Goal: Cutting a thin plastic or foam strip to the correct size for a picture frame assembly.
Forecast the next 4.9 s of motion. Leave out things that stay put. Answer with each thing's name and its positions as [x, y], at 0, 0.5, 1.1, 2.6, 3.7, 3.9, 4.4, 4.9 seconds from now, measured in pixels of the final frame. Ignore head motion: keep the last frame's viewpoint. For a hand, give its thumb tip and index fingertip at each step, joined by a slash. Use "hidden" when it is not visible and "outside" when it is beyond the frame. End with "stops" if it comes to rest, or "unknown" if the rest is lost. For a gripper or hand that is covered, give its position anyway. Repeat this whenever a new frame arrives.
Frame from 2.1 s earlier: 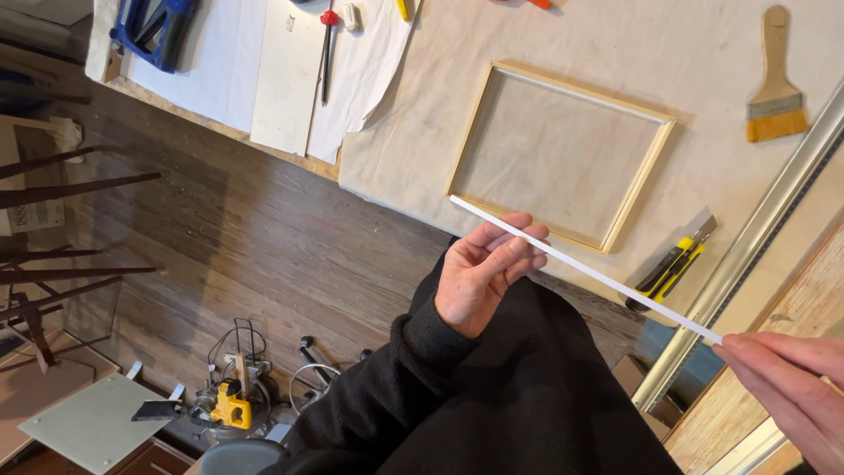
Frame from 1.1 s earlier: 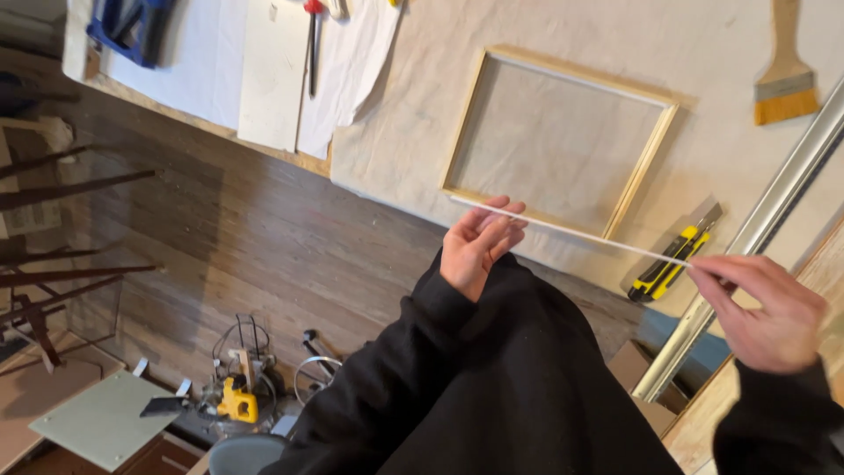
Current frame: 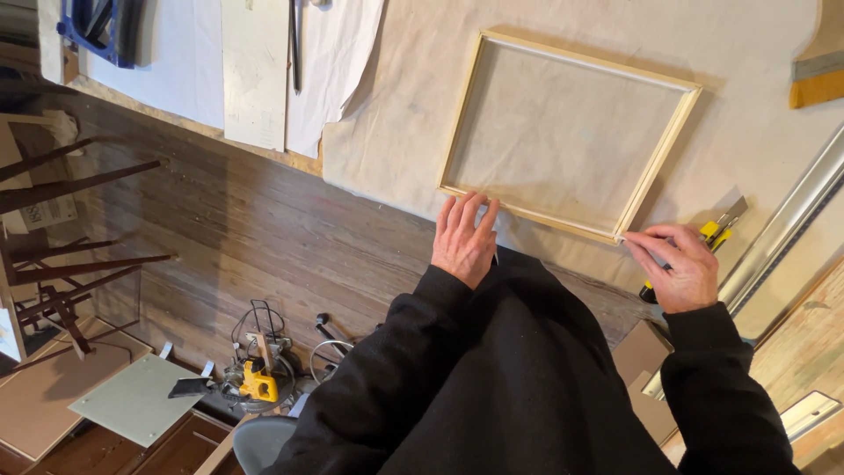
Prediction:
yellow and black utility knife: [694, 249] [694, 249] [694, 249] [740, 232] [685, 339] [618, 333] [587, 312] [591, 307]
left hand: [487, 234]/[495, 198] [487, 211]/[497, 202] [499, 212]/[495, 202] [595, 235]/[611, 226] [595, 232]/[601, 230] [596, 228]/[592, 237] [599, 228]/[605, 239] [597, 227]/[612, 237]
right hand: [629, 244]/[629, 235] [629, 247]/[626, 243] [625, 249]/[622, 244] [760, 223]/[802, 206] [662, 357]/[712, 304] [607, 313]/[651, 295] [595, 298]/[611, 276] [601, 292]/[617, 266]

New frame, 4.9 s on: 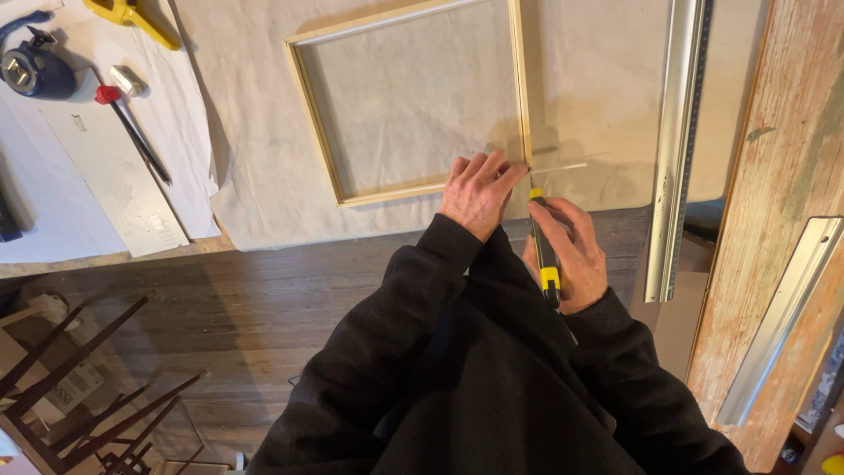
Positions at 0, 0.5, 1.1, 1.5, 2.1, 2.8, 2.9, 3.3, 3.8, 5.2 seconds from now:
long thin white strip: [463, 185] [464, 184] [464, 185] [461, 185] [457, 185] [461, 194] [466, 200] [470, 215] stops
yellow and black utility knife: [545, 245] [545, 242] [546, 243] [542, 244] [538, 245] [599, 286] [610, 303] [573, 313] [540, 272] [528, 263]
left hand: [506, 167]/[523, 170] [510, 168]/[521, 172] [508, 168]/[520, 174] [506, 169]/[519, 175] [502, 170]/[514, 175] [511, 179]/[509, 190] [512, 186]/[517, 197] [508, 217]/[519, 209] [514, 220]/[521, 215] [509, 215]/[522, 216]
right hand: [529, 231]/[527, 199] [530, 230]/[528, 196] [531, 231]/[528, 196] [529, 232]/[525, 196] [524, 233]/[526, 196] [552, 316]/[613, 249] [592, 329]/[617, 274] [561, 328]/[580, 312] [527, 273]/[540, 248] [519, 266]/[529, 240]

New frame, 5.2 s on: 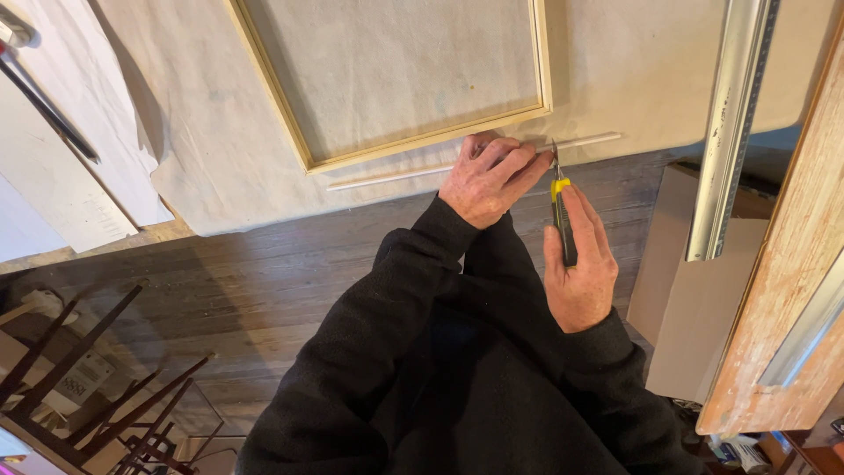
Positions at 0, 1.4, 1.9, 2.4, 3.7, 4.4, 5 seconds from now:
yellow and black utility knife: [564, 219] [561, 205] [569, 198] [568, 192] [570, 193] [588, 200] [596, 131]
left hand: [532, 154]/[551, 154] [542, 158]/[556, 152] [551, 154]/[559, 159] [545, 150]/[553, 162] [542, 141]/[552, 158] [544, 144]/[543, 164] [533, 145]/[532, 158]
right hand: [549, 225]/[563, 187] [547, 211]/[569, 178] [552, 209]/[576, 190] [560, 208]/[576, 191] [560, 206]/[576, 190] [568, 205]/[595, 195] [589, 152]/[603, 126]

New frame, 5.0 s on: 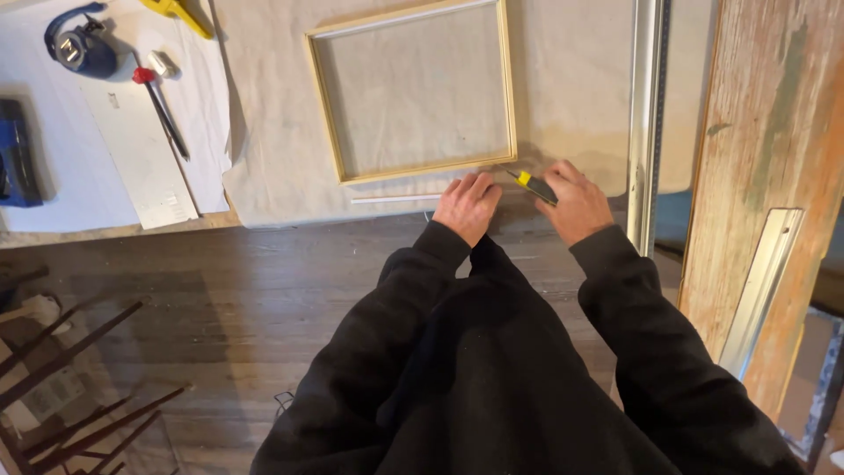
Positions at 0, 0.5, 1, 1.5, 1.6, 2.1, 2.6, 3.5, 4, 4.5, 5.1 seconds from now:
long thin white strip: [455, 194] [339, 315] [189, 409] outside outside outside [94, 461] outside outside [416, 202] [418, 188]
yellow and black utility knife: [539, 189] [435, 276] [232, 333] [216, 265] [213, 256] [216, 261] [163, 396] outside outside [549, 201] [538, 171]
short white strip offcut: hidden [415, 289] [222, 366] hidden hidden hidden hidden hidden hidden hidden hidden
left hand: [494, 188]/[493, 197] [369, 306]/[368, 303] [163, 411]/[154, 411] outside outside outside [95, 459]/[92, 450] outside outside [493, 201]/[499, 193] [475, 190]/[490, 171]
right hand: [535, 202]/[544, 186] [415, 296]/[413, 278] [234, 354]/[232, 341] [222, 275]/[222, 260] [219, 267]/[222, 254] [219, 271]/[221, 266] [165, 408]/[159, 402] outside [342, 468]/outside [512, 202]/[521, 195] [513, 179]/[514, 168]

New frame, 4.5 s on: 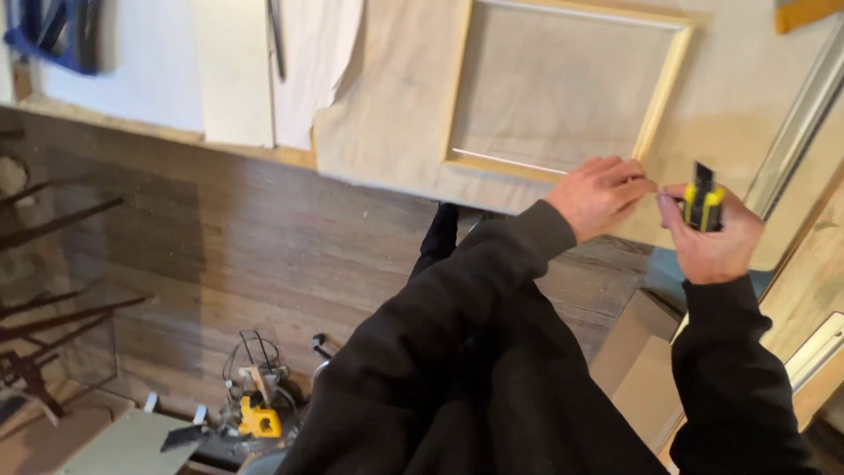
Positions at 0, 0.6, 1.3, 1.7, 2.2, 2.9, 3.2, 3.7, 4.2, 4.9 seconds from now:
long thin white strip: [554, 172] [551, 159] [552, 159] [558, 168] [517, 254] [519, 267] [468, 334] [485, 257] [236, 417] outside
yellow and black utility knife: [702, 205] [683, 176] [685, 170] [710, 184] [740, 278] [704, 278] [687, 304] [652, 290] [379, 404] outside
left hand: [637, 191]/[648, 185] [609, 177]/[635, 163] [606, 165]/[609, 176] [637, 177]/[628, 192] [596, 267]/[631, 243] [245, 417]/[225, 412] [326, 428]/[332, 383] [121, 403]/[139, 373] [282, 459]/[257, 431] outside
right hand: [659, 197]/[673, 193] [652, 177]/[658, 168] [652, 185]/[663, 167] [658, 197]/[675, 174] [672, 273]/[692, 272] [658, 265]/[656, 267] [637, 288]/[650, 295] [620, 281]/[630, 282] [344, 400]/[336, 397] outside/[386, 470]

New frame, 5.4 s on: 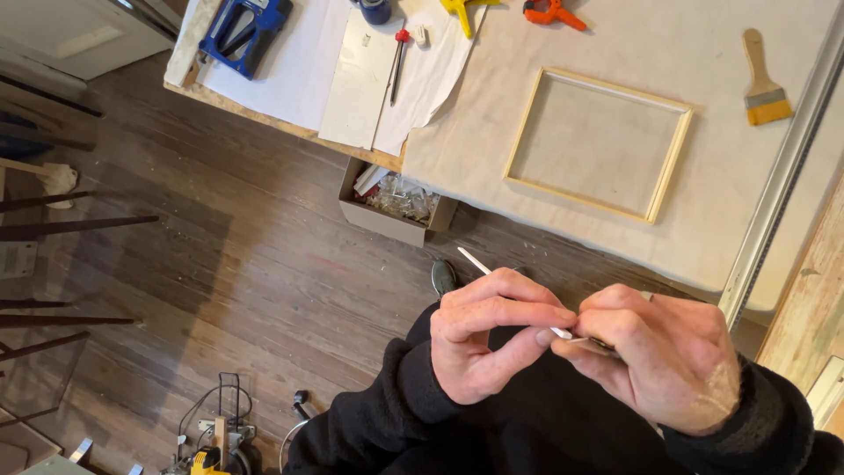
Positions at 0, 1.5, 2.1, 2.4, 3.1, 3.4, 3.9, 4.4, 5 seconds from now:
long thin white strip: [510, 289] [518, 299] [563, 309] [617, 247] [560, 203] stops
yellow and black utility knife: [607, 346] [669, 346] [724, 299] [679, 279] [632, 258] [621, 258] [615, 253] stops
left hand: [555, 335]/[564, 323] [622, 391]/[641, 374] [738, 368]/[763, 345] [760, 291]/[782, 275] [611, 218]/[615, 221] stops
right hand: [556, 337]/[580, 325] [599, 368]/[632, 351] [682, 345]/[701, 334] [706, 293]/[714, 291] [629, 253]/[632, 240] [614, 251]/[626, 237] [608, 249]/[620, 235] stops

